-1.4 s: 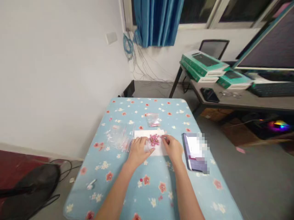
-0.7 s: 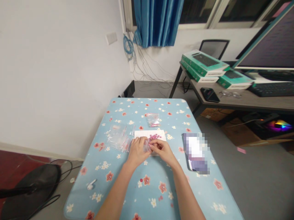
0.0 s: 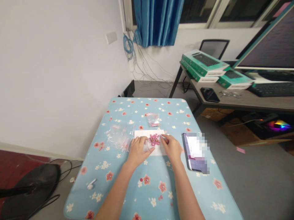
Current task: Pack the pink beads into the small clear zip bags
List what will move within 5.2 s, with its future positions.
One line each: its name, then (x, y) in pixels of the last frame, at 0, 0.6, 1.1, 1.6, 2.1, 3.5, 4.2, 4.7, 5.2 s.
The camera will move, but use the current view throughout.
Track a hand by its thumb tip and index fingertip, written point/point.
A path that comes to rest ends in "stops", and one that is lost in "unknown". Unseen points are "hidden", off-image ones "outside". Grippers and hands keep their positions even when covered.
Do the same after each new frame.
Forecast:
small clear zip bag: (146, 146) (146, 145) (147, 145) (146, 146) (146, 146) (146, 146) (147, 149) (146, 152) (146, 152)
left hand: (152, 148)/(148, 141) (152, 148)/(148, 141) (150, 147)/(148, 141) (152, 148)/(148, 141) (152, 148)/(148, 141) (149, 147)/(148, 141) (146, 138)/(151, 142) (152, 143)/(149, 145) (152, 143)/(149, 145)
right hand: (163, 137)/(162, 136) (156, 140)/(155, 140) (152, 144)/(150, 142) (158, 141)/(157, 141) (157, 142)/(156, 142) (150, 144)/(149, 143) (153, 142)/(152, 141) (152, 142)/(152, 145) (152, 142)/(153, 146)

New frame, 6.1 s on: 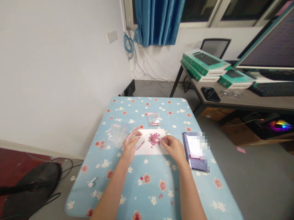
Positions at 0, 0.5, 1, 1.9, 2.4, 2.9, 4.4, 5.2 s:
small clear zip bag: (139, 141) (137, 140) (146, 145) (147, 152) (147, 151) (149, 150) (151, 150) (151, 153)
left hand: (139, 136)/(139, 129) (138, 136)/(136, 129) (149, 145)/(151, 136) (153, 143)/(151, 146) (152, 142)/(149, 145) (152, 142)/(151, 144) (148, 140)/(150, 147) (152, 145)/(151, 152)
right hand: (162, 141)/(162, 141) (159, 145)/(160, 146) (152, 144)/(152, 144) (153, 142)/(153, 145) (153, 143)/(154, 147) (155, 142)/(156, 146) (155, 141)/(157, 147) (153, 143)/(158, 152)

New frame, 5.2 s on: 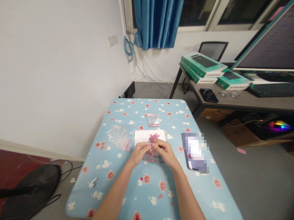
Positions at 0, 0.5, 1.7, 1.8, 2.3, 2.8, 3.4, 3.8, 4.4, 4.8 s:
small clear zip bag: (151, 153) (153, 152) (154, 119) stops
small clear zip bag: hidden hidden hidden hidden hidden hidden (129, 128) (134, 127) (144, 143) (145, 144)
left hand: (152, 145)/(151, 153) (150, 142)/(153, 151) (144, 136)/(147, 138) (144, 136)/(147, 139) (148, 139)/(149, 139) (138, 133)/(138, 129) (130, 137)/(135, 123) (137, 135)/(138, 121) (148, 146)/(146, 138) (147, 148)/(147, 139)
right hand: (152, 144)/(158, 152) (156, 140)/(160, 149) (158, 118)/(159, 119) (158, 119)/(160, 118) (164, 135)/(164, 138) (165, 134)/(163, 139) (165, 133)/(163, 138) (165, 134)/(163, 138) (154, 149)/(154, 148) (154, 150)/(153, 149)

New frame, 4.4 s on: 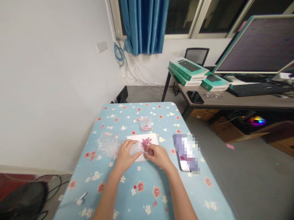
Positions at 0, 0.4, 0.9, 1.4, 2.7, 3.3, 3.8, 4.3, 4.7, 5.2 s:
left hand: (140, 151)/(138, 143) (140, 154)/(139, 144) (142, 156)/(141, 144) stops
right hand: (147, 154)/(147, 153) (147, 154)/(146, 154) (146, 149)/(146, 151) (152, 145)/(151, 145) (146, 150)/(145, 149) (152, 147)/(151, 147) (146, 149)/(146, 150) (148, 146)/(147, 145) (152, 143)/(153, 143) (150, 145)/(150, 145)

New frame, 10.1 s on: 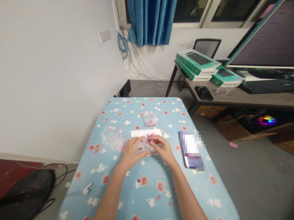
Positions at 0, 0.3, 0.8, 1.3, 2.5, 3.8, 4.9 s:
small clear zip bag: (144, 146) (142, 146) (145, 149) (145, 151) (147, 153) (148, 149) (151, 118)
left hand: (147, 152)/(145, 139) (143, 145)/(140, 136) (142, 139)/(148, 142) (143, 139)/(146, 141) (148, 143)/(151, 144) (145, 141)/(147, 136) (144, 141)/(144, 138)
right hand: (151, 142)/(149, 140) (153, 141)/(151, 139) (152, 141)/(152, 143) (152, 141)/(153, 145) (150, 143)/(152, 146) (153, 142)/(155, 146) (155, 116)/(154, 117)

